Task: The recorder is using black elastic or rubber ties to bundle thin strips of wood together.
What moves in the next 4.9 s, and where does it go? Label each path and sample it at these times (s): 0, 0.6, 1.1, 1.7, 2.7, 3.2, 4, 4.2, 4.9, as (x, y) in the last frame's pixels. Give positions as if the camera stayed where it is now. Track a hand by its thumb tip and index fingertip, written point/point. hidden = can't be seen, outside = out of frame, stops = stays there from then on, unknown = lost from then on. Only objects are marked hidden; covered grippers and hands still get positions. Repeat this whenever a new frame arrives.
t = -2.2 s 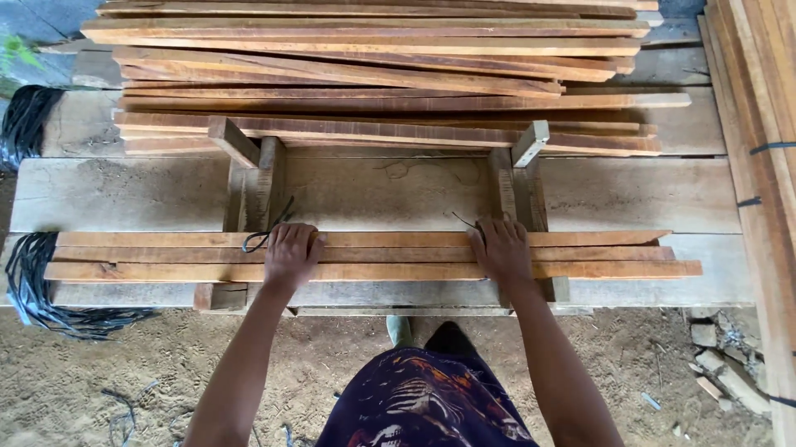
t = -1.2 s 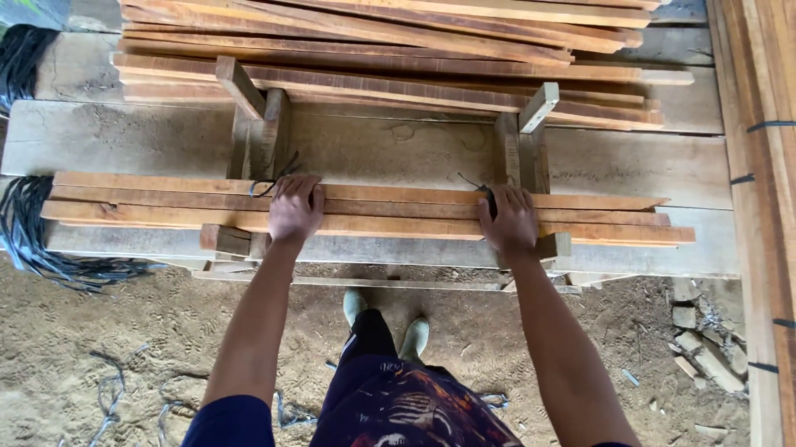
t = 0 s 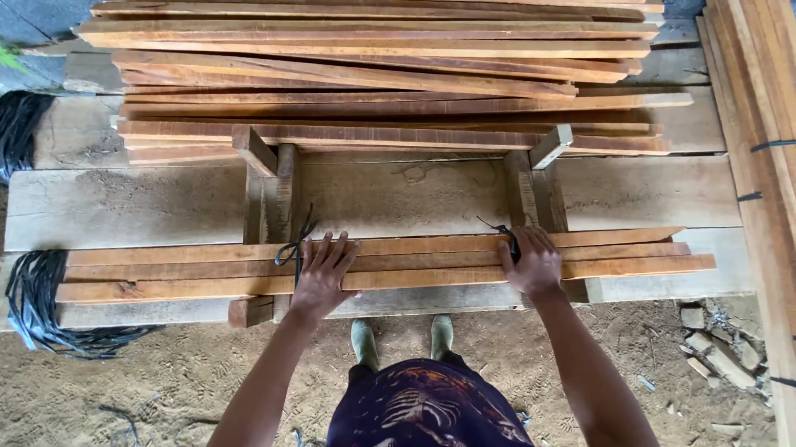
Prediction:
bundle of wood strips with black ties: (388, 263) (396, 260) (408, 233) (413, 231) (399, 232) (397, 232) (371, 239) (381, 242) (387, 244)
left hand: (357, 290)/(362, 241) (358, 289)/(361, 239) (365, 242)/(351, 214) (397, 221)/(386, 208) (310, 257)/(297, 213) (312, 251)/(299, 209) (448, 254)/(441, 216) (452, 254)/(446, 216) (510, 257)/(509, 215)
right hand: (504, 241)/(513, 229) (498, 245)/(504, 233) (506, 203)/(517, 213) (444, 219)/(450, 214) (473, 250)/(490, 213) (471, 248)/(487, 212) (527, 255)/(522, 210) (569, 251)/(589, 209) (585, 253)/(583, 212)

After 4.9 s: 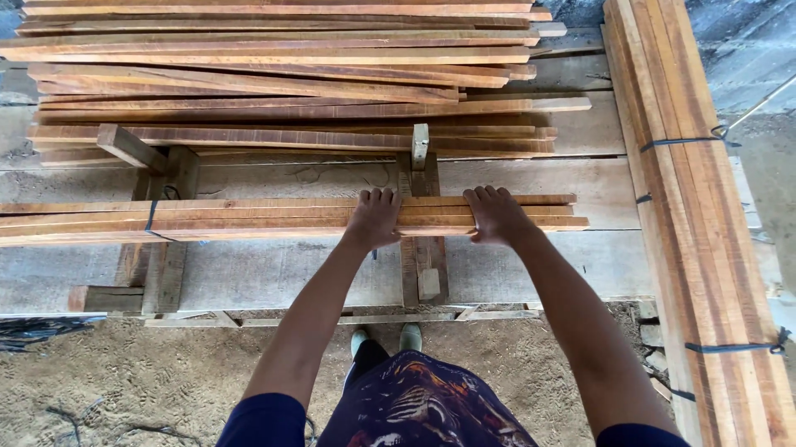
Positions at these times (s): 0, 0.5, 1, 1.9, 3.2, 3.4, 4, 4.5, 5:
bundle of wood strips with black ties: (265, 219) (270, 219) (268, 222) (257, 213) (278, 204) (274, 203) (284, 201) (242, 207) (230, 205)
left hand: (398, 241)/(394, 198) (396, 238)/(398, 198) (395, 238)/(397, 197) (294, 236)/(280, 191) (246, 222)/(219, 186) (246, 222)/(224, 186) (127, 224)/(111, 182) (95, 225)/(70, 187) outside/(4, 173)
right hand: (471, 238)/(468, 197) (475, 238)/(472, 200) (463, 235)/(478, 201) (394, 241)/(417, 188) (319, 227)/(337, 189) (313, 226)/(335, 188) (217, 225)/(248, 186) (171, 225)/(193, 190) (122, 223)/(166, 188)

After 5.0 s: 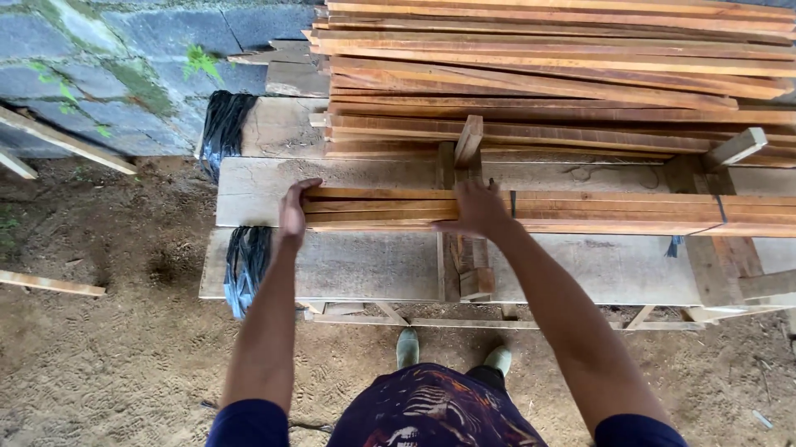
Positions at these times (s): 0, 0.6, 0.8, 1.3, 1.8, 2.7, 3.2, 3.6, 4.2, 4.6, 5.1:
bundle of wood strips with black ties: (607, 212) (608, 212) (610, 212) (608, 211) (613, 213) (588, 213) (591, 209) (592, 211) (596, 214) (593, 189) (584, 189)
left hand: (300, 186)/(320, 181) (285, 198)/(309, 185) (282, 198)/(307, 188) (297, 191)/(311, 189) (375, 198)/(367, 194) (536, 234)/(527, 194) (550, 225)/(538, 192) (551, 230)/(542, 194) (551, 234)/(540, 198) (549, 195)/(540, 166) (577, 195)/(579, 166)
right hand: (434, 230)/(459, 195) (368, 232)/(398, 193) (370, 230)/(399, 194) (371, 230)/(396, 194) (385, 234)/(396, 190) (607, 237)/(612, 194) (622, 230)/(634, 194) (623, 232)/(634, 197) (631, 233)/(634, 197) (629, 192)/(637, 162) (579, 190)/(581, 167)

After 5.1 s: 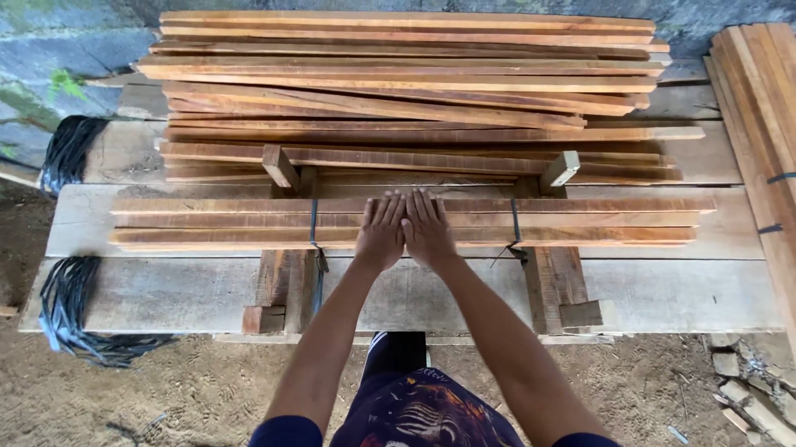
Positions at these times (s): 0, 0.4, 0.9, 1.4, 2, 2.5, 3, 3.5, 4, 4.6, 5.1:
bundle of wood strips with black ties: (409, 222) (400, 220) (397, 219) (392, 212) (387, 209) (387, 203) (392, 202) (397, 199) (406, 197) (401, 200) (407, 252)
left hand: (400, 229)/(404, 199) (358, 248)/(360, 199) (327, 229)/(341, 203) (329, 239)/(344, 191) (323, 223)/(334, 187) (358, 216)/(360, 182) (377, 225)/(379, 179) (338, 218)/(350, 176) (371, 218)/(362, 179) (372, 219)/(361, 180) (372, 270)/(362, 233)
right hand: (402, 223)/(409, 200) (443, 250)/(446, 195) (481, 230)/(469, 206) (488, 234)/(474, 196) (489, 230)/(478, 191) (427, 225)/(432, 179) (388, 221)/(390, 181) (471, 219)/(463, 172) (478, 213)/(475, 176) (476, 220)/(474, 180) (484, 271)/(483, 233)

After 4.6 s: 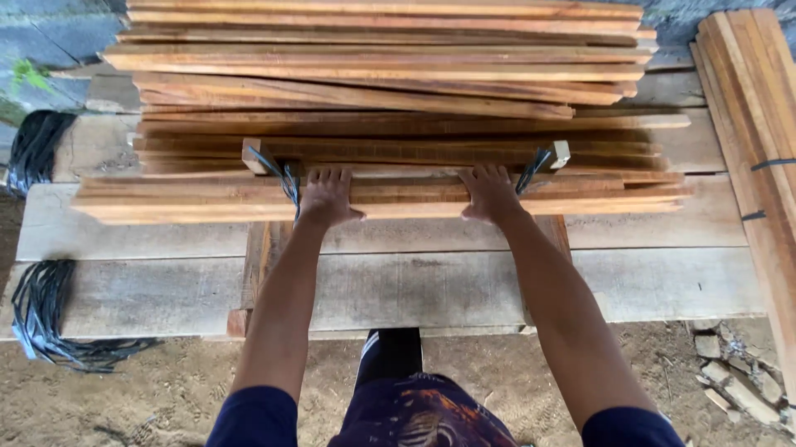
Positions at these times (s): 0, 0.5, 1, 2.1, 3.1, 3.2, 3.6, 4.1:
bundle of wood strips with black ties: (388, 196) (397, 251) (408, 226) (401, 218) (386, 218) (387, 222) (395, 219) (396, 224)
left hand: (360, 218)/(346, 177) (361, 270)/(349, 233) (375, 232)/(367, 196) (373, 200)/(359, 191) (363, 204)/(360, 188) (371, 214)/(371, 200) (357, 238)/(351, 251) (349, 230)/(350, 239)
right hand: (466, 214)/(463, 173) (476, 266)/(474, 228) (466, 233)/(474, 192) (445, 205)/(464, 197) (429, 200)/(453, 210) (425, 201)/(451, 212) (403, 189)/(433, 198) (419, 206)/(449, 214)

